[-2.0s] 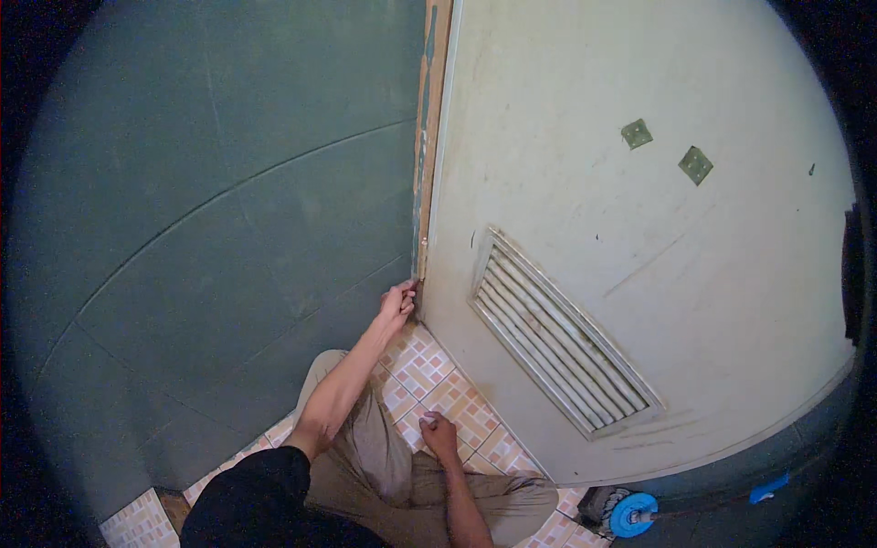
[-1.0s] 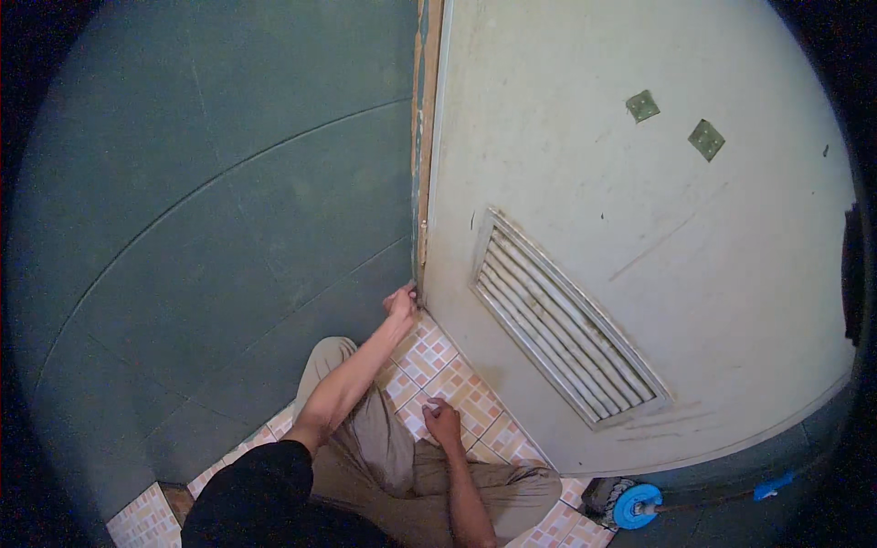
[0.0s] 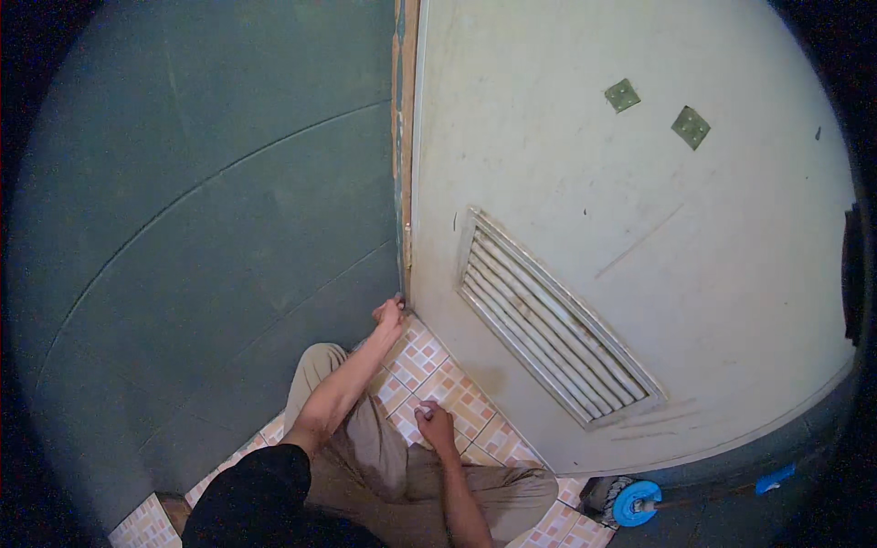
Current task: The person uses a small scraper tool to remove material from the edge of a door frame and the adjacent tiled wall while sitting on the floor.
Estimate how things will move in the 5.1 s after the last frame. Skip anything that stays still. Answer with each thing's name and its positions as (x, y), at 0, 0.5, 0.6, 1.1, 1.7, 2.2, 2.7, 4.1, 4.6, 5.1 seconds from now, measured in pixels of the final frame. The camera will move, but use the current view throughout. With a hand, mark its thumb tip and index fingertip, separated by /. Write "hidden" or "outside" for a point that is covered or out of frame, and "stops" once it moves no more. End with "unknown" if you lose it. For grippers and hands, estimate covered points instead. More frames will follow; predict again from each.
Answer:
small metal scraper: (401, 300) (396, 295) (401, 288) (409, 306) (404, 296) (410, 299) (424, 288) (404, 273) (397, 263) (398, 281)
left hand: (399, 294)/(400, 298) (394, 292)/(396, 294) (390, 287)/(392, 288) (403, 302)/(403, 306) (397, 295)/(398, 299) (403, 293)/(403, 295) (411, 287)/(416, 289) (400, 275)/(397, 274) (396, 262)/(390, 259) (395, 284)/(395, 286)

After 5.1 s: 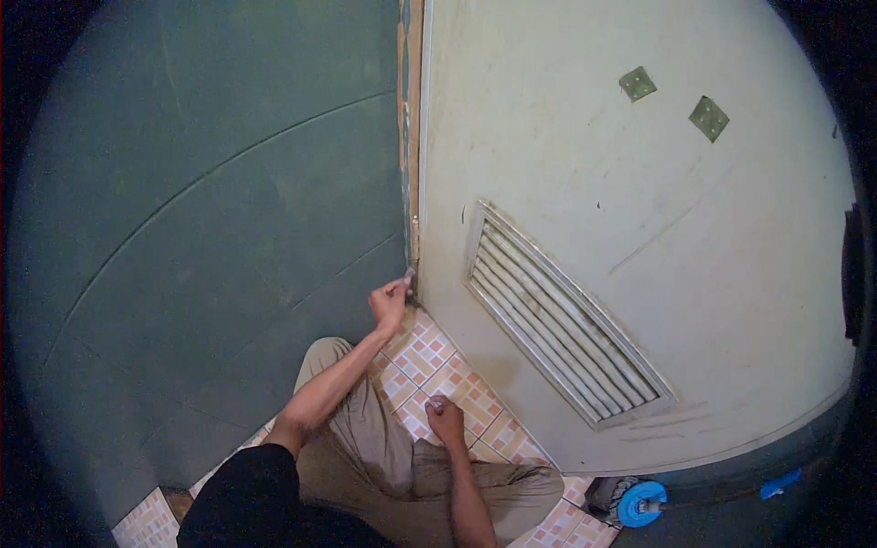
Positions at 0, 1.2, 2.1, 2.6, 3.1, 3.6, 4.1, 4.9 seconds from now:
small metal scraper: (408, 275) (433, 301) (419, 243) (423, 275) (415, 255) (419, 267) (419, 275) (409, 137)
left hand: (405, 278)/(405, 280) (416, 338)/(413, 329) (428, 375)/(424, 368) (435, 373)/(433, 368) (428, 372)/(427, 367) (439, 374)/(434, 369) (430, 374)/(428, 367) (430, 375)/(425, 366)
right hand: (428, 405)/(434, 400) (436, 308)/(433, 307) (421, 247)/(416, 246) (425, 282)/(418, 275) (416, 263)/(418, 259) (425, 267)/(423, 260) (424, 277)/(419, 272) (415, 154)/(422, 134)

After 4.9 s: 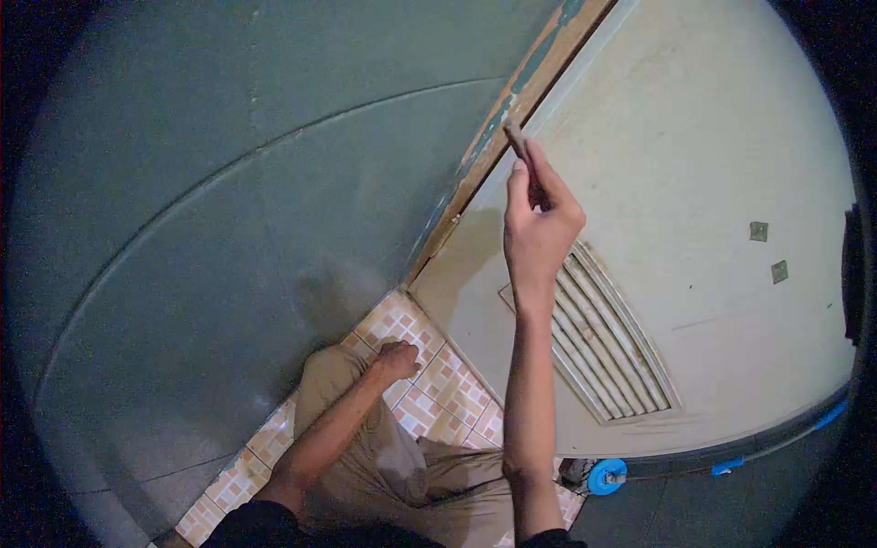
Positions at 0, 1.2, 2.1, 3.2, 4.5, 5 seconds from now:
small metal scraper: (517, 142) (501, 118) (492, 132) (473, 172) (484, 157) (454, 184)
right hand: (524, 168)/(533, 144) (525, 166)/(508, 128) (508, 181)/(497, 145) (493, 209)/(480, 174) (495, 206)/(488, 166) (478, 217)/(466, 180)

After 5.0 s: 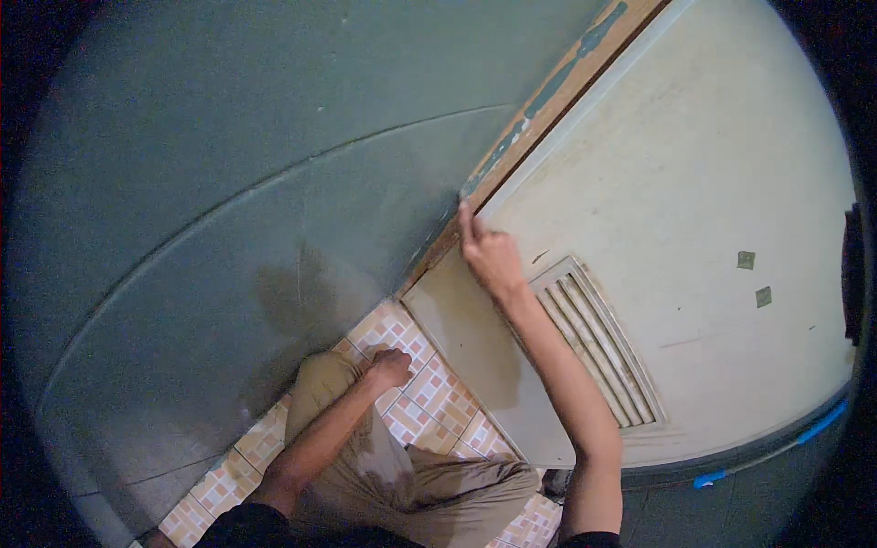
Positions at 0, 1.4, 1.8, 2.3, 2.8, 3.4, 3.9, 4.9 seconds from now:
small metal scraper: (462, 200) (477, 188) (477, 194) (487, 183) (464, 199) (477, 189) (478, 188) (438, 410)
left hand: (411, 374)/(401, 367) (413, 376)/(402, 368) (413, 376)/(401, 367) (413, 375)/(402, 368) (412, 374)/(401, 366) (412, 377)/(402, 368) (413, 376)/(403, 367) (428, 374)/(426, 368)
right hand: (482, 234)/(474, 197) (485, 229)/(481, 190) (492, 229)/(487, 191) (497, 225)/(489, 184) (484, 232)/(475, 194) (488, 227)/(480, 188) (484, 235)/(482, 200) (443, 418)/(430, 410)

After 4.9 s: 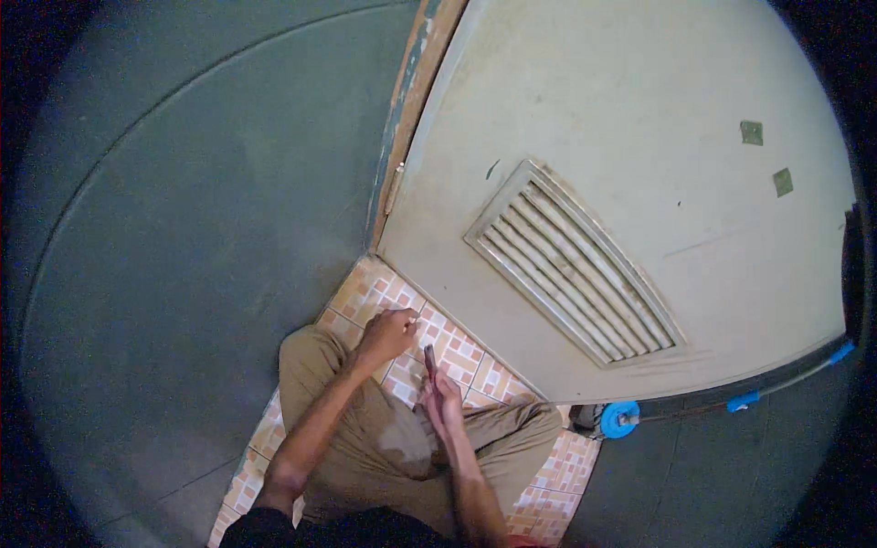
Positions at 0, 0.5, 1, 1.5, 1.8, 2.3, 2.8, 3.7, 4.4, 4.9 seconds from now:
small metal scraper: (430, 362) (430, 350) (424, 349) (421, 346) (430, 347) (426, 346) (427, 348) (436, 348) (434, 350) (448, 361)
left hand: (412, 325)/(410, 319) (431, 348)/(421, 352) (428, 349)/(416, 352) (426, 345)/(414, 349) (434, 346)/(425, 352) (434, 348)/(421, 352) (429, 349)/(418, 351) (436, 354)/(430, 350) (432, 352)/(428, 349) (416, 352)/(404, 340)
right hand: (437, 370)/(423, 364) (428, 366)/(421, 360) (423, 367)/(417, 359) (421, 367)/(415, 360) (432, 365)/(425, 359) (429, 365)/(424, 356) (427, 367)/(423, 359) (429, 363)/(424, 360) (430, 365)/(440, 355) (447, 371)/(443, 368)

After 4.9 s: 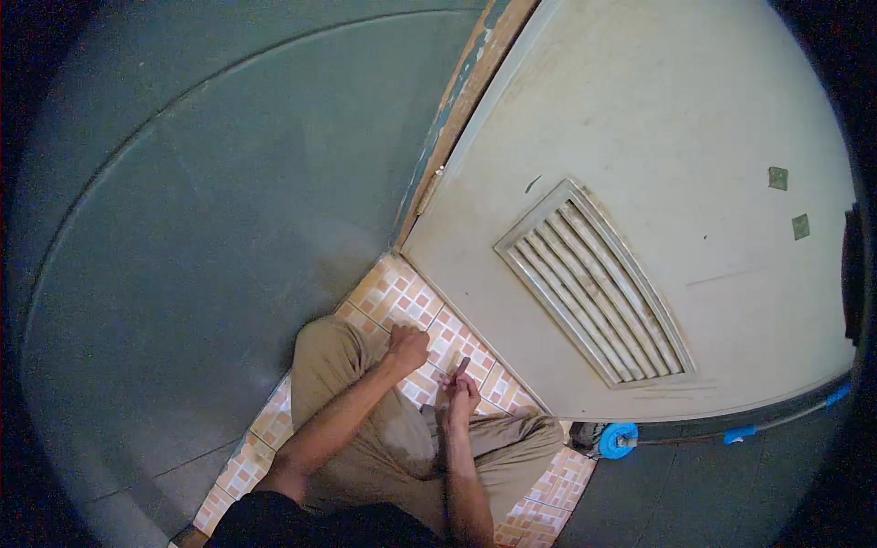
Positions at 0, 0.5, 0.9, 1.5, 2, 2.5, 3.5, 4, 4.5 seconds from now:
small metal scraper: (462, 367) (457, 364) (448, 367) (443, 286) (402, 216) (411, 208) (404, 220) (401, 223) (399, 211)
left hand: (433, 355)/(422, 342) (451, 354)/(443, 330) (461, 353)/(441, 343) (432, 355)/(428, 347) (435, 362)/(436, 356) (437, 355)/(441, 349) (433, 353)/(430, 338) stops
right hand: (460, 377)/(456, 373) (453, 374)/(453, 368) (443, 372)/(443, 366) (438, 298)/(434, 287) (405, 221)/(404, 217) (414, 217)/(411, 211) (402, 236)/(407, 223) (400, 236)/(406, 224) (395, 228)/(402, 222)

